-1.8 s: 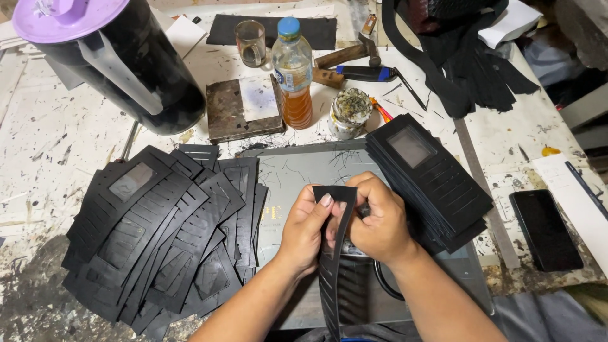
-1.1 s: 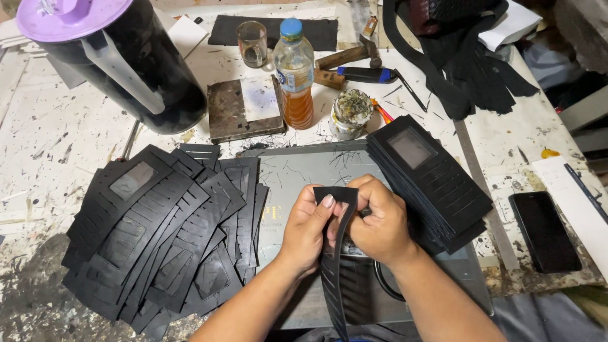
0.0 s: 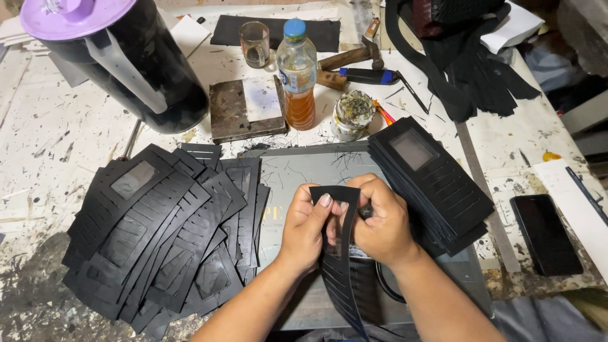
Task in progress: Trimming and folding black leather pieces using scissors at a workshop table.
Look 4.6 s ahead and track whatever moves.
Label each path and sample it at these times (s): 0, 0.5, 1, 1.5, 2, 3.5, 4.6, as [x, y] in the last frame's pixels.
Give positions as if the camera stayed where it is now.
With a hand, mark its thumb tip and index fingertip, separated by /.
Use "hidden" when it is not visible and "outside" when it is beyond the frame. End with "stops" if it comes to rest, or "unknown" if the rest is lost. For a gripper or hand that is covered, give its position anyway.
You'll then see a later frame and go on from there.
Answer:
black leather wallet panel with clear window: [337, 260] [337, 260] [338, 259] [331, 255] [337, 237] [333, 236] [332, 245]
large black-handled scissors: [384, 281] [384, 281] [384, 281] [384, 281] [384, 281] [373, 288] [378, 283]
left hand: [327, 197]/[327, 196] [326, 197]/[325, 195] [326, 198]/[326, 196] [327, 201]/[326, 197] [335, 202]/[314, 179] [308, 192]/[310, 188] [323, 204]/[321, 195]
right hand: [340, 197]/[359, 211] [340, 199]/[360, 212] [340, 199]/[361, 212] [335, 200]/[359, 215] [344, 192]/[349, 174] [406, 341]/[367, 315] [408, 314]/[369, 304]

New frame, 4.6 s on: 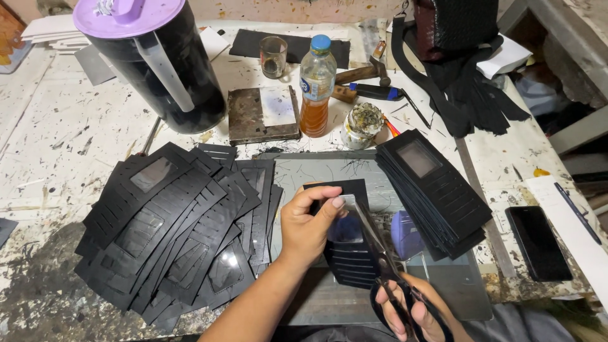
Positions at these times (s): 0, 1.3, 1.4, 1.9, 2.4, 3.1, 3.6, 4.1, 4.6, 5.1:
black leather wallet panel with clear window: [346, 237] [352, 237] [352, 237] [352, 234] [349, 259] [354, 255] [356, 254] [356, 260] [338, 250] [358, 258]
large black-handled scissors: [390, 273] [378, 271] [379, 271] [413, 273] [392, 261] stops
left hand: [340, 200]/[338, 191] [332, 195]/[337, 194] [331, 195]/[335, 194] [322, 191]/[322, 187] [330, 190]/[334, 184] [335, 196]/[337, 190] [337, 197]/[337, 192] [341, 201]/[342, 194] stops
right hand: [417, 303]/[376, 299] [402, 297]/[359, 294] [400, 293]/[360, 294] [426, 306]/[386, 285] [397, 245]/[396, 225] [342, 198]/[358, 210] [339, 205]/[358, 207] [348, 207]/[368, 210] stops

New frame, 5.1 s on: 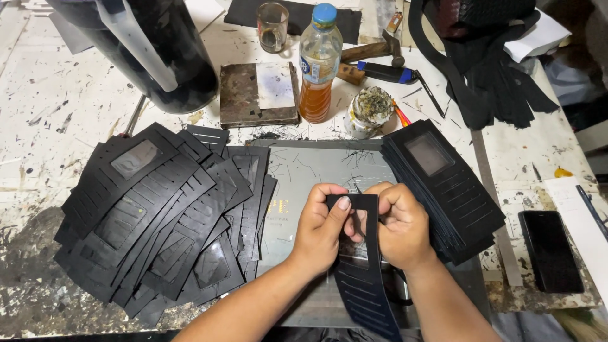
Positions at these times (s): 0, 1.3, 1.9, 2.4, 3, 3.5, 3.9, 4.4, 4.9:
black leather wallet panel with clear window: [360, 266] [356, 238] [354, 244] [357, 248] [356, 247] [376, 238] [358, 224] [357, 232] [338, 232]
left hand: [346, 200]/[346, 192] [318, 186]/[323, 177] [344, 198]/[345, 196] [345, 207]/[334, 213] [345, 203]/[345, 204] [295, 172]/[303, 173] [347, 219]/[330, 168] [278, 165]/[266, 143] [349, 221]/[353, 189]
right hand: [350, 209]/[375, 218] [369, 206]/[358, 206] [358, 203]/[355, 222] [356, 217]/[360, 239] [361, 210]/[358, 227] [392, 198]/[381, 215] [368, 198]/[365, 215] [366, 203]/[362, 218] [349, 233]/[343, 199]

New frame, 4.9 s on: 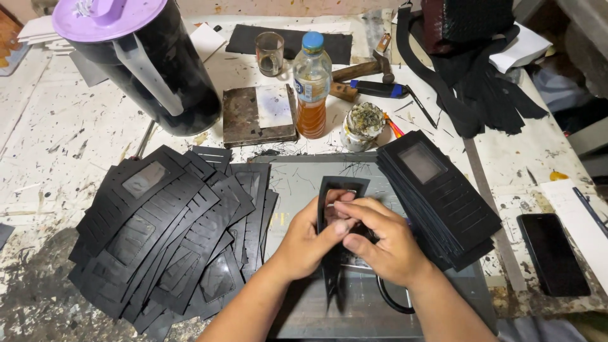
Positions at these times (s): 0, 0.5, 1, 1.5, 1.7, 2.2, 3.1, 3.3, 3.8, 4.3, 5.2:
black leather wallet panel with clear window: [334, 237] [333, 250] [326, 264] [322, 264] [324, 262] [321, 272] [319, 281] stops
large black-handled scissors: [391, 294] [391, 294] [391, 294] [391, 294] [380, 260] [419, 295] [392, 301] [396, 298] [418, 282] [414, 299] [419, 281]
left hand: [344, 226]/[347, 197] [340, 221]/[352, 207] [352, 229]/[347, 231] [344, 222]/[341, 230] [346, 224]/[341, 235] [346, 236]/[338, 244] [349, 252]/[344, 257] [350, 252]/[346, 257] stops
right hand: [344, 237]/[337, 206] [353, 207]/[357, 191] [355, 210]/[352, 212] [398, 247]/[405, 258] [404, 298]/[417, 275] [418, 321]/[446, 321] [433, 333]/[409, 322] [427, 333]/[410, 319] [431, 314]/[421, 294] outside/[421, 320] [417, 312]/[419, 292]

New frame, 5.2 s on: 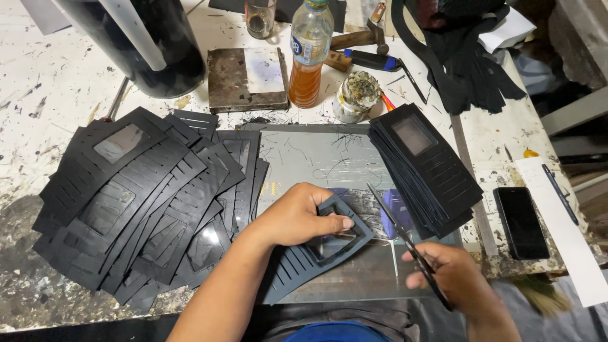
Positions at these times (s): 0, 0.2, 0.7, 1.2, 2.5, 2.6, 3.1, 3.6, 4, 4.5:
black leather wallet panel with clear window: [314, 252] [318, 251] [365, 220] [429, 160] stops
large black-handled scissors: [412, 249] [396, 253] [428, 267] [428, 267] [379, 241] [379, 240] [394, 244] [403, 254] stops
black leather wallet panel with clear window: [103, 161] [103, 161] [103, 161] [103, 161] [97, 177] [88, 189] [163, 179] [337, 176] [305, 215] [319, 215]
left hand: [349, 225]/[344, 229] [354, 225]/[349, 227] [364, 221]/[369, 187] [355, 190]/[348, 165] [118, 159]/[56, 147] [113, 165]/[55, 153] [145, 168]/[135, 167] [297, 147]/[301, 133] [316, 164]/[336, 160] [327, 166]/[340, 164]
right hand: [405, 279]/[406, 262] [399, 274]/[406, 259] [410, 225]/[408, 204] [488, 209]/[476, 191] [385, 256]/[395, 240] [385, 257]/[392, 240] [385, 244]/[386, 231] [354, 159]/[348, 136] [362, 157]/[364, 143] [350, 163]/[349, 158]

